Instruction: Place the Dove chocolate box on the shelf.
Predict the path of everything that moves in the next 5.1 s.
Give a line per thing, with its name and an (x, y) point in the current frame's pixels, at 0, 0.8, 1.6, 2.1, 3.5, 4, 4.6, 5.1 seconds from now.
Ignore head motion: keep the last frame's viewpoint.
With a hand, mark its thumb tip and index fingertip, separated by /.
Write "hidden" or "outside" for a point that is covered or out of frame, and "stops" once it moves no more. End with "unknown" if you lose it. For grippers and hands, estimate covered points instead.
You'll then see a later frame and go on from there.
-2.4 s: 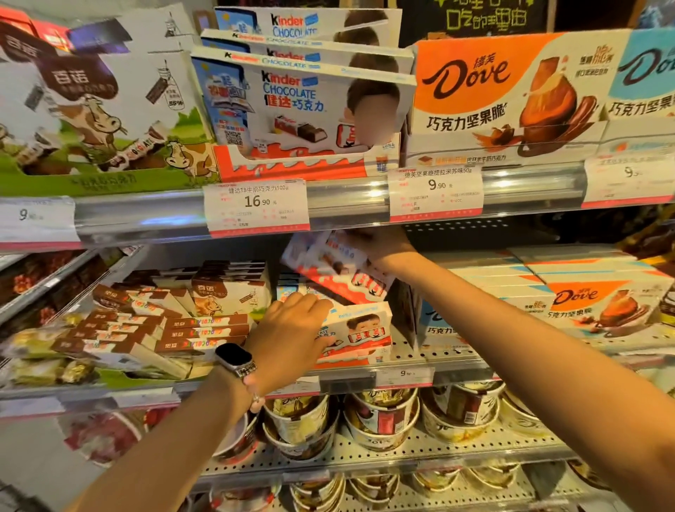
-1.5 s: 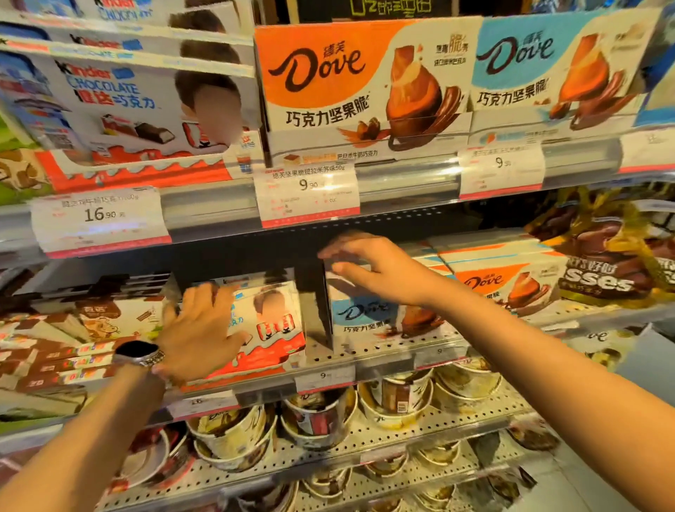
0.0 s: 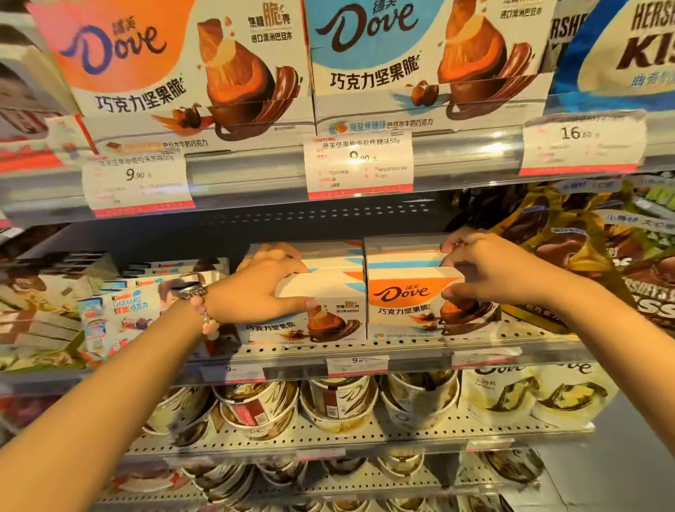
orange Dove chocolate box: (430, 303) (427, 282) (411, 285) (340, 295) hidden (299, 312) stops
blue Dove chocolate box: (304, 319) (309, 315) (290, 302) (258, 322) (325, 322) (432, 280) (435, 280) (428, 296)
left hand: (318, 306)/(315, 282) (306, 280)/(312, 264) (241, 299)/(262, 267) (226, 330)/(246, 284) (306, 312)/(310, 281) (291, 308)/(300, 265) (295, 304)/(304, 260) (295, 304)/(304, 260)
right hand: (439, 293)/(448, 279) (448, 274)/(436, 245) (427, 275)/(416, 246) (307, 283)/(300, 264) (331, 292)/(313, 264) (450, 246)/(430, 227) (453, 250)/(433, 232) (443, 271)/(424, 256)

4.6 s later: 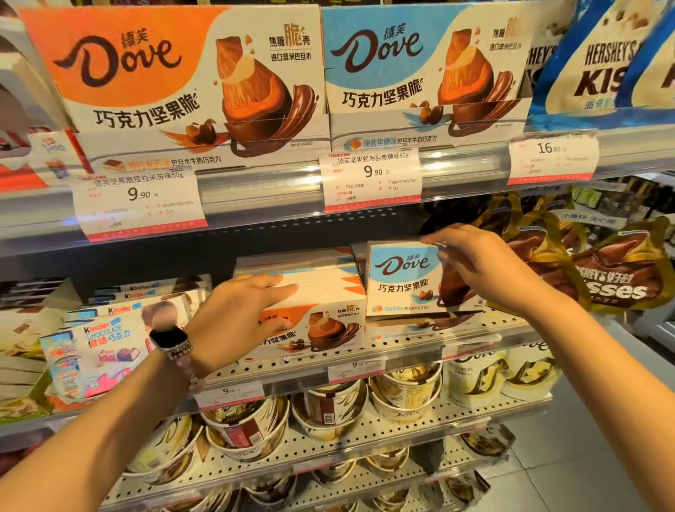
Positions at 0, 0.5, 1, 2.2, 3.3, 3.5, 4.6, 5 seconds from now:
blue Dove chocolate box: (426, 280) (420, 295) (422, 297) (423, 307) stops
blue Dove chocolate box: hidden hidden (313, 271) (309, 256) (416, 271) (416, 274) hidden hidden
left hand: (297, 315)/(301, 270) (297, 315)/(300, 271) (296, 316)/(298, 273) (286, 336)/(290, 300) (314, 312)/(314, 275) (313, 312)/(316, 274) (313, 323)/(317, 277) (312, 315)/(317, 271)
right hand: (442, 251)/(421, 235) (431, 271)/(412, 258) (415, 275)/(400, 254) (347, 253)/(341, 243) (455, 278)/(443, 261) (445, 283)/(434, 265) (437, 243)/(417, 249) (429, 252)/(414, 260)

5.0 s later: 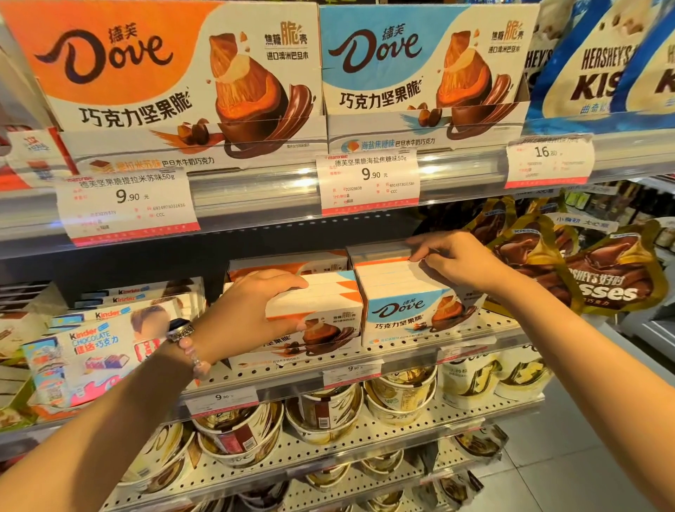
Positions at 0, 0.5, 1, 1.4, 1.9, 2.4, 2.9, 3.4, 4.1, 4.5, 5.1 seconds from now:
orange Dove chocolate box: (392, 258) (386, 253) (401, 256) (400, 242) (325, 264) (327, 250) (287, 258) (282, 269) (284, 268) (284, 268) hidden
blue Dove chocolate box: hidden hidden hidden hidden hidden hidden (294, 287) (294, 287) (294, 287) (293, 286) (289, 264)
left hand: (307, 320)/(312, 274) (307, 317)/(311, 275) (307, 327)/(311, 282) (311, 309)/(298, 258) (282, 280)/(282, 254) (280, 316)/(273, 267) (260, 343)/(255, 293) (261, 336)/(255, 280) (262, 326)/(256, 274) (264, 327)/(260, 275) (243, 285)/(236, 254)
right hand: (425, 255)/(409, 263) (416, 263)/(409, 260) (408, 258)/(414, 254) (425, 247)/(428, 228) (363, 275)/(369, 220) (385, 251)/(381, 224) (343, 254)/(336, 226) (340, 259)/(319, 244) (337, 280)/(338, 277) (339, 283)/(339, 278) (355, 254)/(346, 233)

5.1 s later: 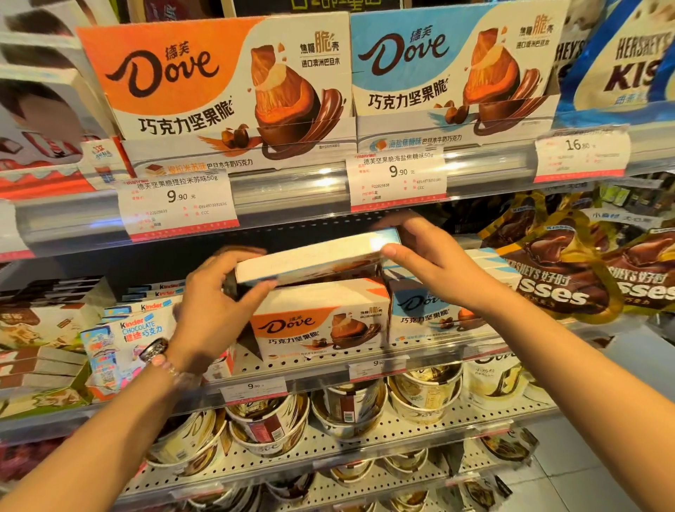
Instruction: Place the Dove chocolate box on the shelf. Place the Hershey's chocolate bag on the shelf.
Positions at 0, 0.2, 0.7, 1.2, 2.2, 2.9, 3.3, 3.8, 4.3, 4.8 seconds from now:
blue Dove chocolate box: (319, 259) (345, 257) (508, 231) (486, 230) (439, 254) (430, 258) hidden hidden hidden hidden
left hand: (274, 279)/(268, 250) (299, 274)/(300, 249) (405, 305)/(390, 265) (407, 316)/(400, 272) (401, 309)/(392, 251) (404, 304)/(396, 254) (366, 311)/(340, 262) (362, 319)/(349, 273) (346, 309)/(335, 277) (360, 319)/(359, 287)
right hand: (381, 250)/(372, 230) (408, 263)/(409, 226) (564, 241)/(582, 201) (538, 240)/(549, 208) (476, 257)/(464, 241) (450, 275)/(440, 247) (430, 303)/(410, 246) (431, 302)/(402, 255) (425, 299)/(410, 238) (420, 306)/(403, 250)

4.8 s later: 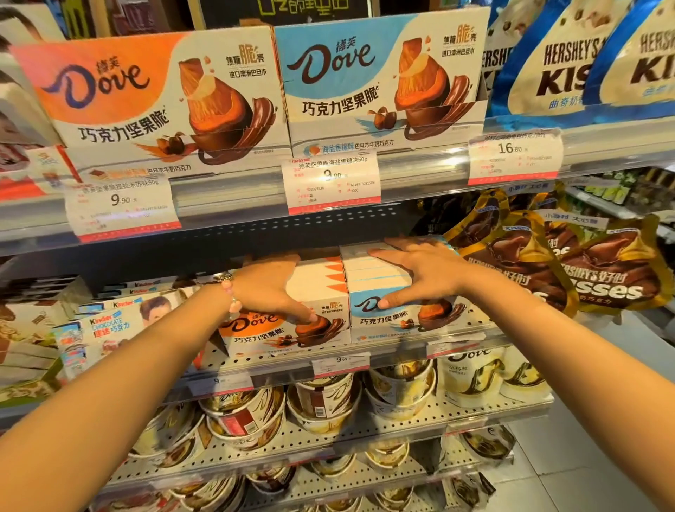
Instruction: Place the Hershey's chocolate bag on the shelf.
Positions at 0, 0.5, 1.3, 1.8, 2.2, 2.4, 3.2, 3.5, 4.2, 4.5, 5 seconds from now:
brown Hershey's Kisses bag: (513, 266) (513, 266) (513, 266) (516, 277) (524, 277) (522, 274) (512, 276) stops
brown Hershey's Kisses bag: (606, 269) (606, 269) (606, 269) (575, 273) (583, 266) stops
left hand: (320, 317)/(323, 286) (326, 316)/(326, 280) (482, 263)/(470, 234) (545, 260)/(485, 230) (539, 255)/(522, 248) (541, 252)/(518, 248) (472, 231)/(468, 216) (483, 232)/(465, 219) (486, 227)/(476, 218) (518, 264)/(524, 238) (537, 261)/(503, 262)
right hand: (378, 304)/(368, 249) (382, 305)/(371, 250) (597, 245)/(595, 229) (616, 261)/(629, 236) (607, 257)/(615, 264) (599, 252)/(611, 258) (612, 227)/(594, 216) (572, 229)/(566, 227) (584, 230)/(572, 222) (627, 265)/(598, 241) (603, 275)/(590, 267)

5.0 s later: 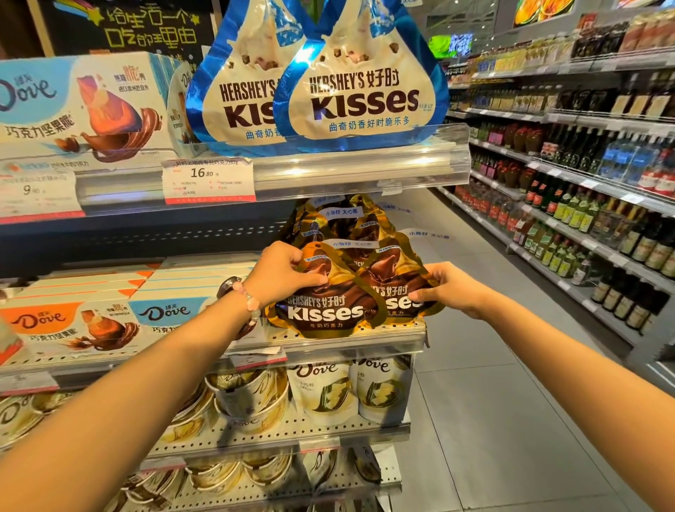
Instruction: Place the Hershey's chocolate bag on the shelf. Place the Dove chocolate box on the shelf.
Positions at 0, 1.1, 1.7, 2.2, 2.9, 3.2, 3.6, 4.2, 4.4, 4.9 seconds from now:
left hand: (327, 279)/(305, 279) (274, 143)/(274, 124) (245, 131)/(269, 30) (241, 129)/(255, 16) (73, 100)/(71, 65) (25, 110)/(44, 99) outside/(53, 91) outside/(54, 77) outside/(52, 74) outside
right hand: (407, 296)/(401, 288) (384, 142)/(382, 108) (352, 118)/(376, 6) (341, 109)/(377, 0) (116, 66)/(139, 25) (119, 101)/(140, 76) (124, 97)/(150, 87) (98, 80)/(128, 87) (95, 73)/(132, 87) outside/(12, 47)

